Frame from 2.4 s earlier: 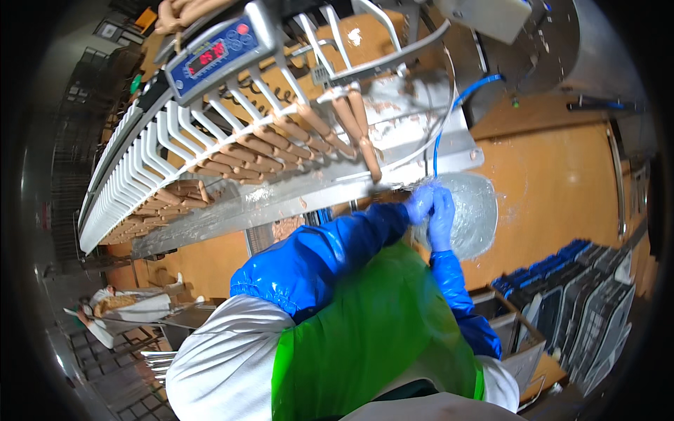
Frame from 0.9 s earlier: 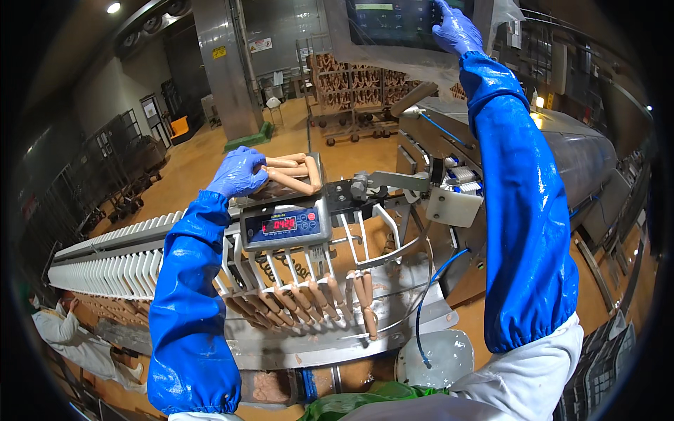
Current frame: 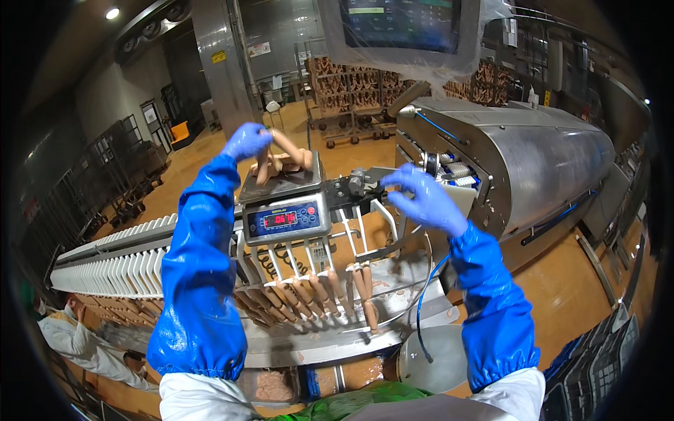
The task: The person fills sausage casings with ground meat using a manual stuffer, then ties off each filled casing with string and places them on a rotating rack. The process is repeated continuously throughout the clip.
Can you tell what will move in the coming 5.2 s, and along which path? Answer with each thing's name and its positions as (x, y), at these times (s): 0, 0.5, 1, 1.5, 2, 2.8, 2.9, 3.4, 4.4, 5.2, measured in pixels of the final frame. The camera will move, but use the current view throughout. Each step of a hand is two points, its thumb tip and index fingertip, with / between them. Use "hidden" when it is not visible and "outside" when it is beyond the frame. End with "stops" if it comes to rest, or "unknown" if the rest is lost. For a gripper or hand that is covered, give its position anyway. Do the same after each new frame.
short string of linked sausages: (280, 156) (241, 204) (212, 317) (235, 310) hidden hidden hidden hidden hidden hidden
left hand: (271, 136)/(265, 140) (140, 118)/(153, 123) (184, 286)/(191, 292) (213, 271)/(204, 274) (216, 385)/(214, 384) (319, 392)/(316, 389) (316, 384)/(315, 381) (318, 400)/(319, 400) (373, 370)/(377, 375) (379, 346)/(376, 323)
right hand: (395, 195)/(391, 182) (429, 308)/(427, 303) (421, 321)/(419, 319) (474, 295)/(475, 290) (480, 267)/(480, 266) (479, 343)/(476, 335) (506, 278)/(502, 273) (419, 370)/(416, 370) (425, 373)/(420, 373) (401, 357)/(402, 359)

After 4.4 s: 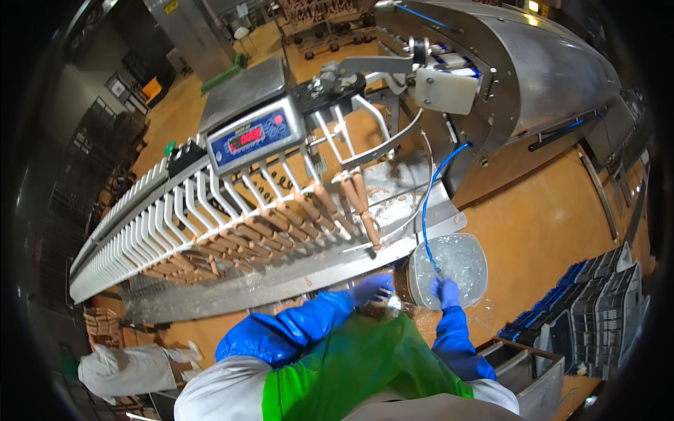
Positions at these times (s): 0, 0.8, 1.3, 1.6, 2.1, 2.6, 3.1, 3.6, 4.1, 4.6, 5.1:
single sausage link: hidden hidden hidden hidden hidden hidden (372, 203) (361, 204) (352, 257) hidden hidden
left hand: (389, 277)/(394, 283) (392, 250)/(385, 224) (396, 181)/(384, 165) (379, 196)/(378, 188) (366, 210)/(374, 212) (348, 204)/(343, 203) (369, 209)/(358, 194) (362, 195)/(365, 193) (355, 265)/(356, 253) (283, 299)/(284, 296) (274, 291)/(280, 276)
right hand: (440, 278)/(435, 278) (416, 261)/(417, 263) (414, 260)/(413, 262) (392, 210)/(391, 206) (375, 195)/(374, 199) (370, 181)/(358, 179) (375, 219)/(374, 216) (364, 214)/(366, 222) (353, 244)/(346, 245) (297, 297)/(299, 299) (287, 303)/(286, 294)

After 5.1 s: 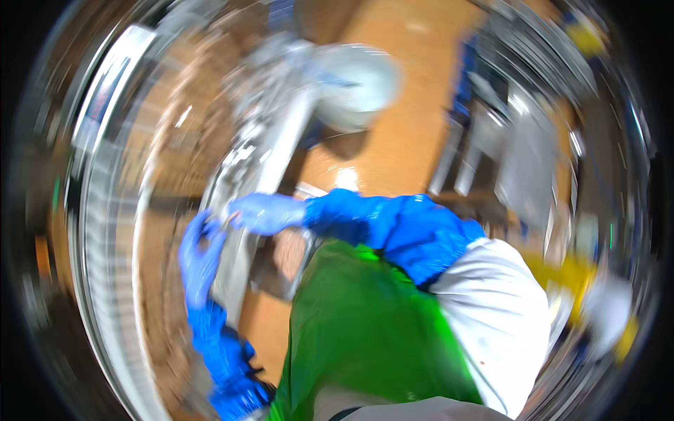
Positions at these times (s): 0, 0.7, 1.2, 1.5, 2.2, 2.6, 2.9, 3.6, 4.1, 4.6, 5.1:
string of linked sausages: hidden hidden hidden hidden (153, 239) (170, 260) (169, 258) (168, 266) (169, 268) (166, 279) (153, 279)
left hand: (217, 230)/(208, 212) (133, 221)/(130, 229) (113, 253)/(120, 246) (146, 286)/(127, 281) (161, 253)/(157, 242) (170, 262)/(172, 253) (168, 255)/(177, 257) (159, 262)/(168, 262) (147, 284)/(149, 281) (149, 293)/(157, 290) (170, 266)/(164, 283)
right hand: (236, 224)/(228, 219) (499, 202)/(501, 201) (151, 236)/(154, 224) (143, 283)/(149, 277) (172, 291)/(184, 280) (166, 273)/(170, 264) (166, 253)/(167, 252) (159, 264)/(165, 257) (192, 266)/(191, 260) (176, 253)/(179, 252) (274, 121)/(275, 129)

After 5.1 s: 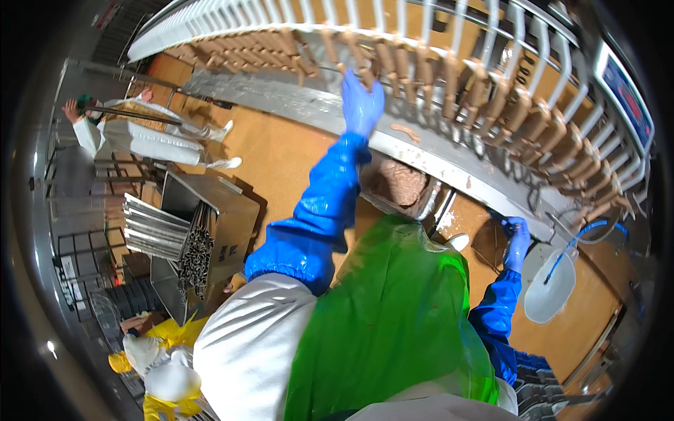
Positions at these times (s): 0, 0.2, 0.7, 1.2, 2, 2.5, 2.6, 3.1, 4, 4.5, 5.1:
string of linked sausages: hidden hidden hidden (603, 189) (594, 187) (596, 177) (592, 175) (591, 182) (591, 194) (592, 186) (577, 166)
left hand: (376, 84)/(351, 72) (441, 186)/(439, 170) (578, 212)/(583, 177) (596, 194)/(594, 188) (592, 187)/(588, 208) (583, 195)/(580, 179) (573, 192)/(567, 185) (531, 199)/(524, 173) (584, 202)/(580, 196) (581, 212)/(579, 202) (568, 191)/(561, 186)
right hand: (518, 219)/(511, 220) (553, 262)/(545, 259) (569, 259)/(569, 249) (597, 206)/(589, 203) (585, 197)/(583, 189) (587, 186)/(574, 178) (580, 185)/(570, 182) (578, 195)/(571, 195) (589, 206)/(585, 196) (581, 206)/(582, 197) (567, 192)/(565, 185)

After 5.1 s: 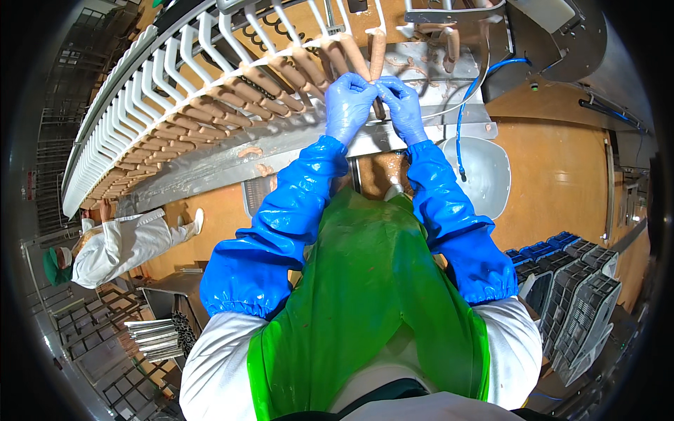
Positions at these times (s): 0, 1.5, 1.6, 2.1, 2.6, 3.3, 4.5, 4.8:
string of linked sausages: hidden (396, 85) (399, 69) (358, 72) (321, 77) (292, 76) (272, 88) (254, 95)
left hand: (374, 88)/(367, 90) (388, 94)/(390, 97) (386, 59)/(396, 61) (368, 50)/(382, 50) (321, 51)/(330, 59) (291, 103)/(279, 95) (267, 97)/(266, 104) (272, 103)/(283, 107)
right hand: (376, 89)/(372, 85) (400, 56)/(393, 60) (397, 78)/(401, 80) (380, 135)/(381, 133) (343, 64)/(338, 57) (297, 84)/(300, 76) (274, 91)/(273, 86) (282, 113)/(286, 99)

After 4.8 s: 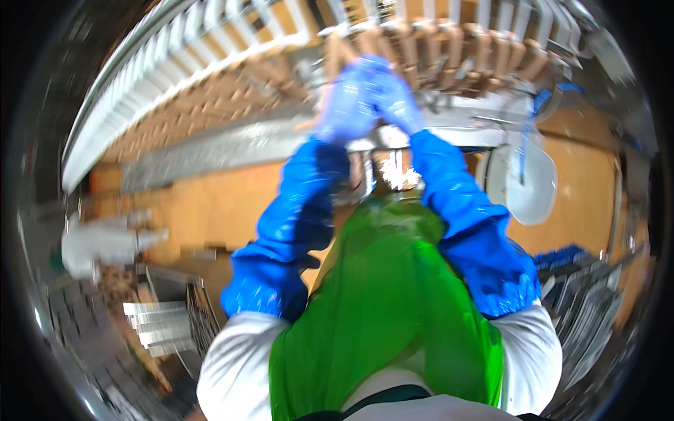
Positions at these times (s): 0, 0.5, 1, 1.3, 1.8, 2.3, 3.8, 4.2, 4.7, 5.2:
left hand: (372, 71)/(382, 78) (409, 160)/(411, 165) (491, 152)/(484, 157) (487, 165)/(482, 164) (331, 140)/(311, 141) (285, 127)/(270, 132) (398, 162)/(399, 142) (434, 136)/(439, 125) (406, 116)/(406, 110) (442, 46)/(455, 54)
right hand: (364, 87)/(368, 72) (485, 148)/(484, 144) (526, 161)/(517, 158) (531, 167)/(528, 170) (520, 216)/(519, 219) (473, 231)/(474, 234) (546, 109)/(542, 106) (503, 46)/(516, 43) outside/(445, 8) (465, 57)/(458, 58)

